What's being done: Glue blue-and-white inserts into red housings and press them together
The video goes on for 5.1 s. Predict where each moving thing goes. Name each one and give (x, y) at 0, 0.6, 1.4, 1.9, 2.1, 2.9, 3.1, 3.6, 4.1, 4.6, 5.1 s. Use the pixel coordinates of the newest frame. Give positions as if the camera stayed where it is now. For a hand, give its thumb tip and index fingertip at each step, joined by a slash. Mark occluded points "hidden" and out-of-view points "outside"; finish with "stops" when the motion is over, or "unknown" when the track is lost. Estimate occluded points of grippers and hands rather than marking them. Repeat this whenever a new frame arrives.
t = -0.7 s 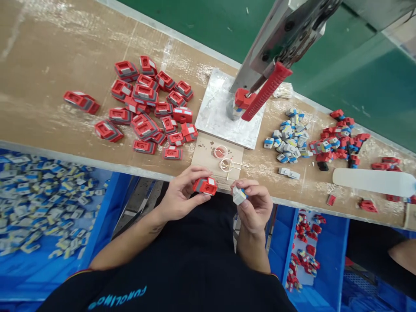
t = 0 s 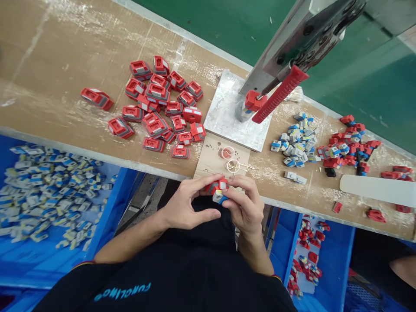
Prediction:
red housing with grey stripe: (216, 185) (217, 202) (225, 200) (179, 173) (160, 168) (168, 116) (228, 83) (250, 94) (255, 98) (252, 96) (256, 98)
blue-and-white insert: (219, 197) (219, 217) (228, 214) (186, 184) (166, 180) (185, 133) hidden hidden hidden hidden hidden
red housing with fitted insert: (254, 101) (254, 101) (254, 101) (254, 101) (254, 101) (284, 111) (297, 98) outside stops
red-handled press lever: (280, 94) (280, 94) (280, 94) (275, 98) (329, 93) hidden hidden hidden outside (283, 91) (280, 93)
left hand: (221, 212)/(227, 175) (221, 231)/(229, 198) (234, 230)/(235, 192) (194, 194)/(187, 165) (173, 191)/(164, 159) (184, 129)/(170, 108) (230, 104)/(221, 90) (246, 109)/(247, 92) (253, 109)/(262, 88) (247, 108)/(259, 100) (207, 18)/(208, 10)
right hand: (221, 205)/(220, 188) (221, 226)/(228, 198) (208, 217)/(234, 190) (250, 147)/(257, 121) (311, 154)/(291, 104) (272, 98)/(278, 90) unknown

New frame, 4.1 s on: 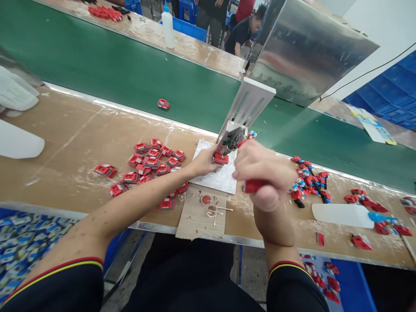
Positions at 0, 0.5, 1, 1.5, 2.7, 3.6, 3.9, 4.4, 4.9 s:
red-handled press lever: (250, 173) (231, 158) (226, 161) stops
red housing with grey stripe: (163, 104) (163, 104) (164, 111) (165, 118) (191, 228) (190, 232) stops
thin wooden glue stick: (224, 209) (224, 209) (224, 209) (218, 213) (209, 232) (199, 235) (205, 231) (206, 231) (214, 227)
left hand: (221, 164)/(225, 151) (217, 164)/(224, 158) (187, 117)/(188, 112) (169, 122)/(169, 113) (201, 234)/(198, 222) (201, 237)/(200, 225) (199, 236)/(199, 224) stops
right hand: (258, 193)/(223, 183) (195, 178)/(209, 183) (245, 227)/(237, 232) (222, 213)/(220, 212) (207, 229)/(210, 232) (196, 235)/(195, 239) (201, 229)/(200, 233) (204, 228)/(203, 233) (216, 224)/(219, 227)

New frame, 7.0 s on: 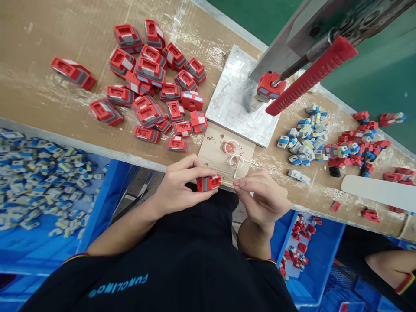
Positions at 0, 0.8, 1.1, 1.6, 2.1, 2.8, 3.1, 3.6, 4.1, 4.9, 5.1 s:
red housing with grey stripe: (209, 183) (208, 184) (208, 184) (200, 173) (198, 172) (203, 176) (205, 176) (215, 181) (213, 182) (213, 176) (214, 191)
blue-and-white insert: (294, 174) (294, 174) (294, 174) (294, 174) (294, 174) (293, 174) (296, 175) (269, 202) (233, 197) (219, 188) (218, 203)
thin wooden glue stick: (227, 181) (225, 186) (226, 182) (239, 160) (234, 162) (236, 166) stops
left hand: (215, 184)/(220, 175) (215, 184)/(220, 175) (215, 185)/(219, 176) (208, 178)/(209, 166) (205, 177)/(204, 165) (205, 178)/(208, 167) (210, 184)/(209, 168) (220, 194)/(219, 174) (215, 189)/(220, 177) (217, 197)/(219, 179) (217, 214)/(223, 199)
right hand: (235, 183)/(235, 188) (233, 187)/(232, 193) (234, 184)/(232, 190) (244, 168)/(241, 170) (236, 169)/(232, 164) (292, 176)/(297, 170) (291, 174)/(292, 168) (267, 201)/(284, 198) (232, 209)/(238, 195) (224, 198)/(224, 182) (228, 221)/(219, 173)

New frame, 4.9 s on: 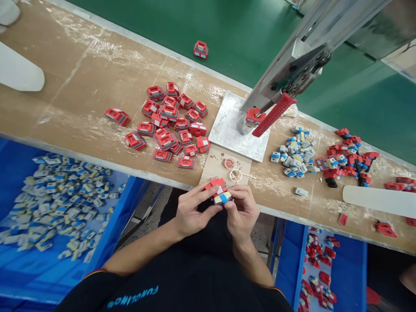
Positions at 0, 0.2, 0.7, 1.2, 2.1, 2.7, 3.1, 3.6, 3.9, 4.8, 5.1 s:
red housing with grey stripe: (254, 116) (254, 116) (254, 116) (254, 116) (304, 81) (348, 82) stops
red housing with grey stripe: (216, 186) (218, 196) (192, 165) (171, 166) (182, 141) (228, 85) (210, 108) (217, 141) (215, 159) (219, 168) (220, 168)
blue-and-white insert: (222, 198) (222, 211) (182, 169) (159, 171) (182, 154) (245, 147) (242, 152) (295, 173) (262, 176) (238, 182) (233, 183)
left hand: (220, 205)/(221, 187) (221, 219)/(224, 201) (179, 174)/(181, 161) (148, 169)/(156, 159) (183, 150)/(171, 135) (240, 96)/(222, 81) (215, 103)/(212, 110) (218, 134)/(219, 147) (210, 148)/(215, 149) (211, 165)/(217, 156) (215, 167)/(219, 158)
right hand: (225, 202)/(225, 191) (230, 219)/(221, 183) (262, 172)/(267, 154) unknown

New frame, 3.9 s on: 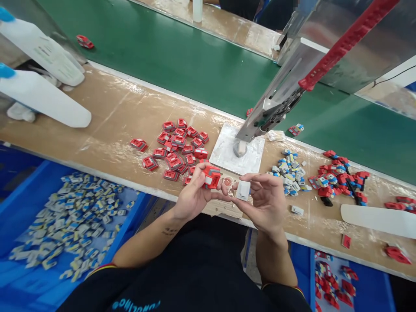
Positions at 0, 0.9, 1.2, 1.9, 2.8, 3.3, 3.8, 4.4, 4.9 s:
red housing with grey stripe: (212, 178) (215, 185) (215, 185) (210, 168) (230, 138) (241, 141) (247, 142) stops
blue-and-white insert: (243, 190) (227, 195) (224, 195) (216, 177) (229, 148) (239, 149) hidden hidden hidden
red housing with grey stripe: (250, 113) (250, 113) (250, 113) (250, 113) (292, 120) (265, 194) stops
left hand: (208, 170)/(212, 170) (209, 182)/(214, 176) (211, 184)/(216, 177) (218, 185)/(215, 161) (230, 152)/(237, 138) (233, 151)/(239, 140) (240, 147)/(246, 139) (243, 149)/(243, 142) (242, 149)/(243, 144)
right hand: (232, 199)/(252, 180) (220, 201)/(228, 189) (218, 199)/(223, 189) (226, 190)/(240, 164) (285, 124)/(285, 123) (262, 196)/(263, 184) (242, 144)/(253, 131) (246, 147)/(250, 141) (249, 149)/(251, 142)

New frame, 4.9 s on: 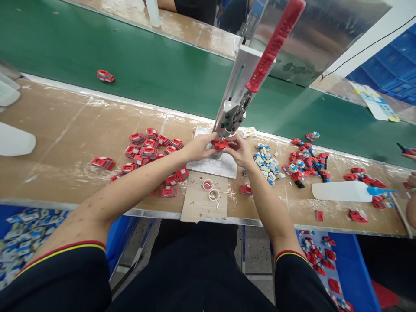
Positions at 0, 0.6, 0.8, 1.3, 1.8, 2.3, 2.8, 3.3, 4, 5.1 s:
red-handled press lever: (275, 46) (275, 46) (275, 46) (275, 46) (233, 153) (232, 154) (224, 151) stops
left hand: (217, 151)/(217, 145) (218, 151)/(217, 143) (218, 152)/(217, 142) (220, 152)/(218, 143) (219, 151)/(219, 143) (221, 153)/(220, 146) (219, 153)/(217, 148) (55, 186)/(123, 140) (188, 238)/(188, 217) (171, 237)/(177, 231)
right hand: (222, 151)/(225, 143) (218, 151)/(223, 141) (219, 151)/(225, 142) (250, 124)/(253, 132) (336, 88)/(247, 93) (225, 159)/(236, 160) (212, 159)/(227, 170) (296, 210)/(280, 207) (276, 255)/(263, 248) (247, 193)/(246, 187)

